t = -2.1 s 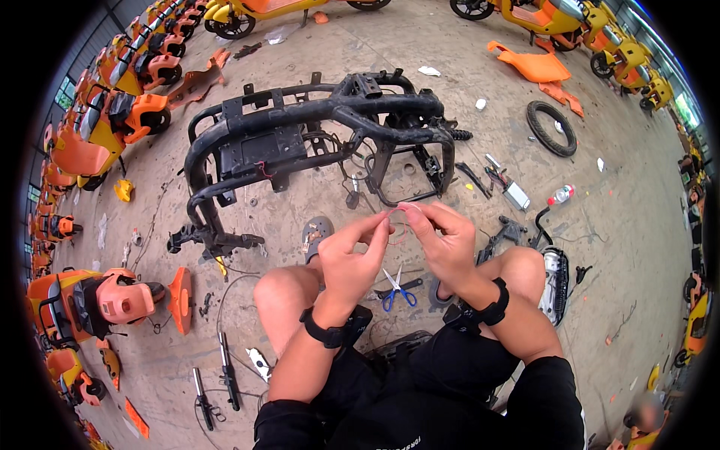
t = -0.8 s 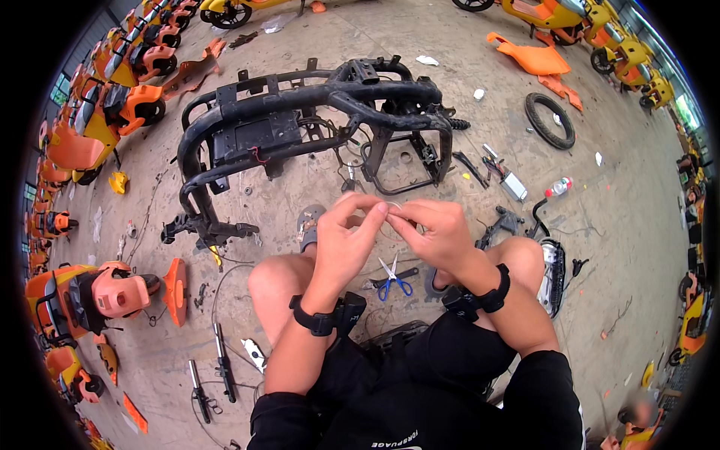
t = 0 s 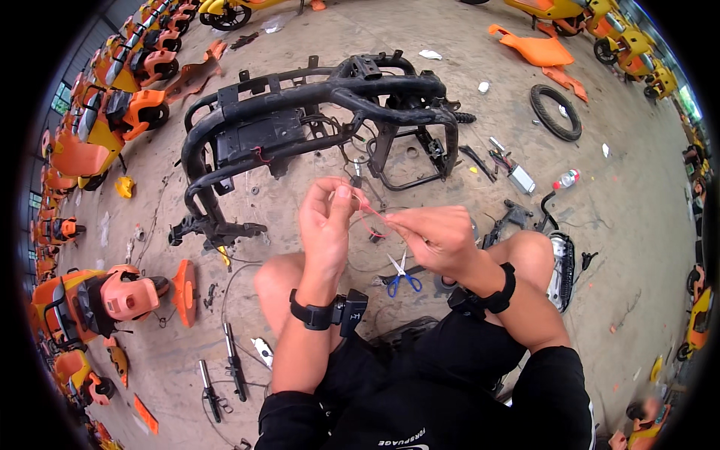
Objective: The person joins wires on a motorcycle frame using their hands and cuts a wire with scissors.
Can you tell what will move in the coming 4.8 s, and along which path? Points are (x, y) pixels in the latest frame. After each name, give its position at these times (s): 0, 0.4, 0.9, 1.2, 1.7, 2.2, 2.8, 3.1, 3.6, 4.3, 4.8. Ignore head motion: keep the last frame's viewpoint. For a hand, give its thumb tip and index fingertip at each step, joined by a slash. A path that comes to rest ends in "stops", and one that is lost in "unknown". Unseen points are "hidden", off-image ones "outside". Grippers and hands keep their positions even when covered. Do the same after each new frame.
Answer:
thin red wire: (369, 209) (367, 208) (383, 196) (375, 206) (361, 204) (337, 241) (361, 223) (361, 232) (356, 232) (344, 233) (363, 232)
left hand: (346, 187)/(346, 188) (331, 184)/(332, 185) (347, 184)/(351, 187) (335, 185)/(340, 190) (305, 184)/(307, 187) (307, 185)/(313, 188) (336, 183)/(340, 187) (329, 185)/(333, 187) (319, 184)/(321, 188) (298, 182)/(299, 183) (344, 187)/(341, 186)
right hand: (399, 224)/(396, 218) (400, 218)/(397, 212) (402, 180)/(396, 183) (401, 184)/(395, 186) (410, 192)/(404, 194) (408, 203)/(408, 178) (372, 228)/(373, 215) (379, 229)/(380, 226) (379, 237)/(382, 235) (396, 219)/(387, 200) (363, 243)/(366, 239)

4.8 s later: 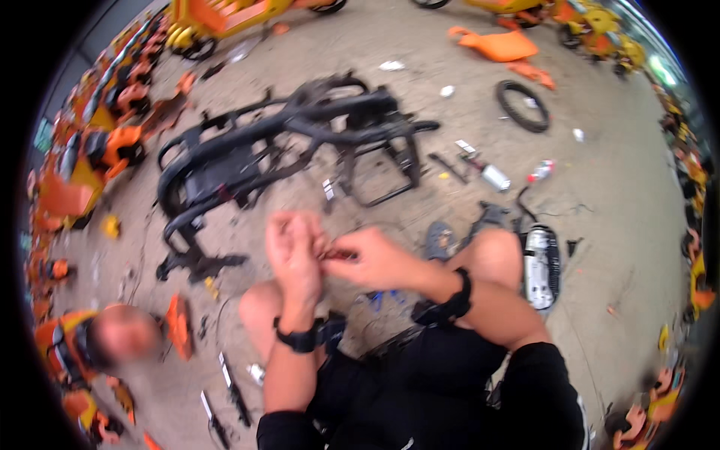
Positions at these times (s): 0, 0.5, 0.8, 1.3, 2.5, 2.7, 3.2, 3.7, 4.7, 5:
thin red wire: (323, 258) (312, 262) (320, 259) (309, 260) (318, 257) (321, 251) (320, 251) (310, 258) (301, 253) (298, 256)
left hand: (298, 218)/(295, 217) (289, 219)/(292, 217) (282, 221)/(282, 220) (270, 220)/(270, 222) (277, 215)/(276, 212) (279, 216)/(281, 214) (277, 217)/(278, 215) (264, 218)/(265, 217) (247, 218)/(252, 216) (247, 219)/(248, 218)
right hand: (325, 268)/(330, 263) (322, 268)/(348, 270) (325, 263)/(351, 266) (336, 269)/(370, 267) (327, 264)/(316, 222) (330, 257)/(314, 222) (330, 258)/(312, 224) (330, 260)/(308, 231) (326, 271)/(319, 234) (325, 267)/(316, 239)

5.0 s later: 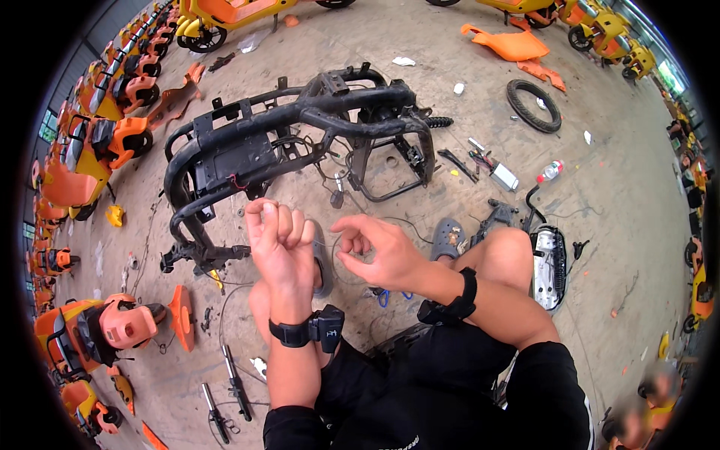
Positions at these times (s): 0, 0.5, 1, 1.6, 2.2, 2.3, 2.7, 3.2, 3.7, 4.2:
thin red wire: (318, 244) hidden hidden hidden (324, 253) (325, 254) (331, 250) (338, 245) (345, 240) (400, 212)
left hand: (266, 203)/(267, 202) (266, 208)/(267, 206) (261, 208)/(263, 205) (229, 214)/(223, 220) (277, 196)/(280, 198) (280, 196)/(281, 197) (227, 202)/(228, 212) (275, 199)/(276, 200) (286, 196)/(288, 197) (312, 211)/(317, 218)
right hand: (343, 257)/(337, 228) (336, 252)/(335, 235) (342, 251)/(338, 248) (387, 234)/(383, 228) (332, 261)/(337, 242) (331, 260)/(343, 249) (350, 262)/(365, 261) (349, 239)/(339, 211) (361, 232)/(355, 231) (416, 206)/(409, 211)

